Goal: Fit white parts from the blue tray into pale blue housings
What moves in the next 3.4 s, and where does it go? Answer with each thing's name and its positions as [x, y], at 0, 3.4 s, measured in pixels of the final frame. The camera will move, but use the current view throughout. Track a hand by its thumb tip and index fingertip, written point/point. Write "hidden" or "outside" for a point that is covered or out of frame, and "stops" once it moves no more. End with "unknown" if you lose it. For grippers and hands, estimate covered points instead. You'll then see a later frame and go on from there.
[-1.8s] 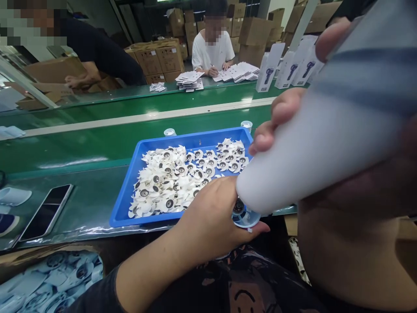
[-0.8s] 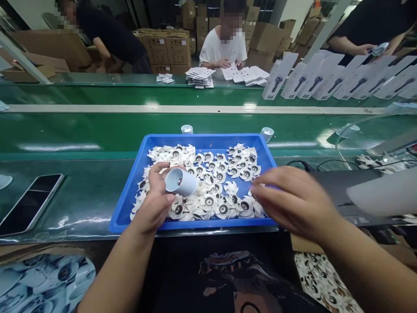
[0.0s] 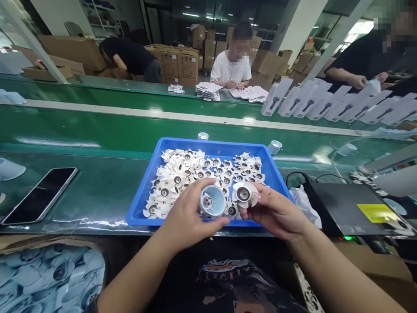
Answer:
pale blue housing: [212, 202] [264, 212]
left hand: [224, 216]/[215, 183] [130, 169]/[124, 169]
right hand: [248, 196]/[240, 197] [268, 225]/[263, 212]

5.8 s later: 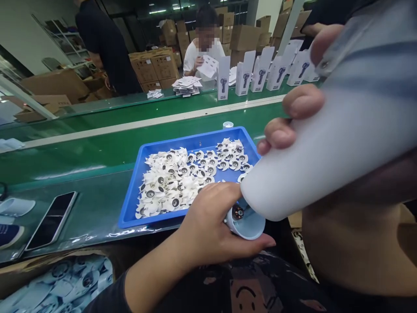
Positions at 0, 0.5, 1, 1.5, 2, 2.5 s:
pale blue housing: [246, 219] [232, 207] [173, 191] [180, 193] [178, 189] [198, 206]
left hand: [282, 242]/[258, 198] [245, 222]/[235, 182] [187, 194]/[178, 178] [192, 198]/[184, 179] [190, 196]/[177, 176] [204, 209]/[202, 193]

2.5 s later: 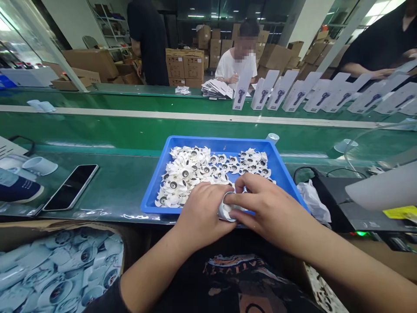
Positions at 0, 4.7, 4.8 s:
pale blue housing: [227, 207] [257, 137] [257, 137]
left hand: [231, 211]/[234, 196] [192, 177]/[178, 163] [195, 178]/[181, 164]

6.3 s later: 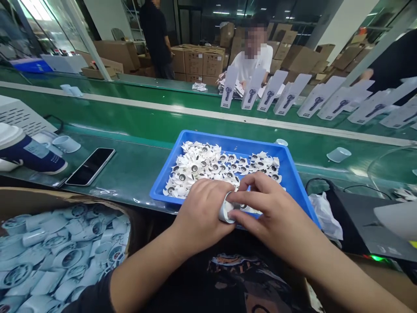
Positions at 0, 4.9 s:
pale blue housing: [227, 208] [271, 135]
left hand: [233, 208]/[235, 196] [227, 190]/[219, 166]

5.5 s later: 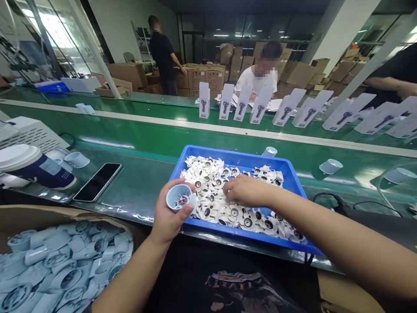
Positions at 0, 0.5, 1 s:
pale blue housing: [180, 199] [195, 199] [211, 212]
left hand: [191, 206]/[182, 182] [210, 208]/[197, 186] [221, 222]/[215, 195]
right hand: [233, 201]/[229, 202] [239, 194]/[239, 192] [233, 200]/[225, 193]

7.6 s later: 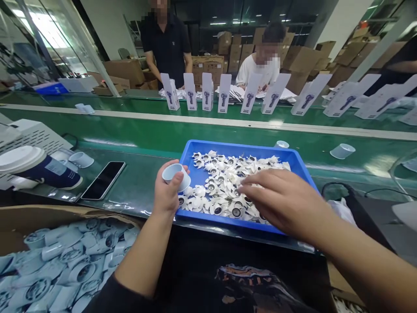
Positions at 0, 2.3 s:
right hand: [239, 186]/[232, 182] [353, 229]/[349, 220]

